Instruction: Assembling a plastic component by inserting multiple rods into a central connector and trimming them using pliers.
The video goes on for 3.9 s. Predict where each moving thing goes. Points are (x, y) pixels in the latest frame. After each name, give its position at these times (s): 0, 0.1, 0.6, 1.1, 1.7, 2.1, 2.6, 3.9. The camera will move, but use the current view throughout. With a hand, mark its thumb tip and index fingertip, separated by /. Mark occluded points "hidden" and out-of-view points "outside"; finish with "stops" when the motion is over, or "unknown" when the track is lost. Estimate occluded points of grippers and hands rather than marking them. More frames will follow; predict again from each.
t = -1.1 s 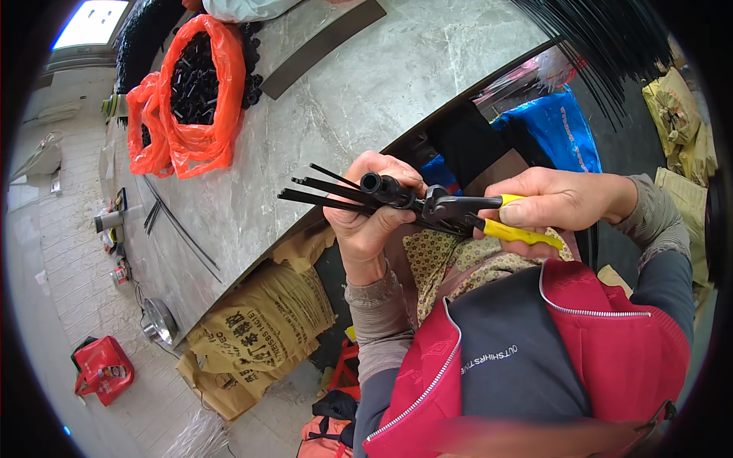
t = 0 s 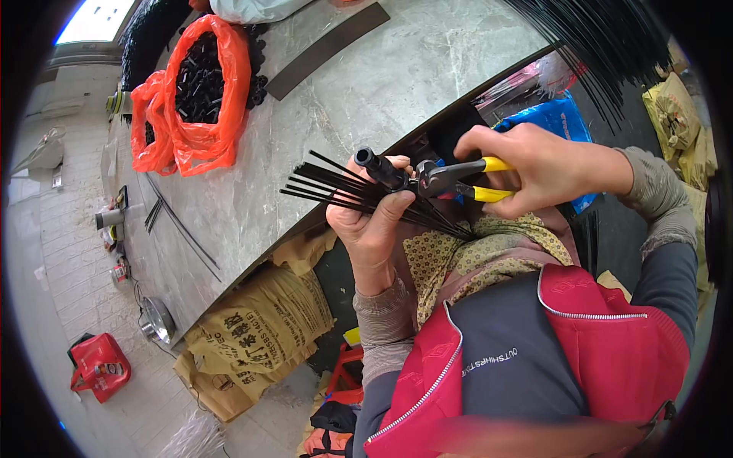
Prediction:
black rod bundle with plastic connector: (389, 183) (384, 180) (392, 181) (399, 181) (398, 177) (386, 172) (389, 175) (350, 190)
yellow-handled pliers: (465, 180) (460, 174) (472, 183) (475, 180) (474, 177) (479, 154) (474, 155) (424, 186)
left hand: (417, 193)/(395, 166) (412, 189)/(390, 162) (419, 191)/(394, 162) (427, 196)/(398, 159) (426, 192)/(401, 158) (413, 182)/(388, 151) (414, 188)/(390, 166) (369, 200)/(355, 177)
right hand: (497, 203)/(477, 165) (493, 183)/(463, 141) (504, 216)/(470, 159) (519, 193)/(463, 157) (498, 200)/(474, 165) (502, 187)/(494, 161) (498, 184)/(512, 156) (438, 214)/(449, 201)

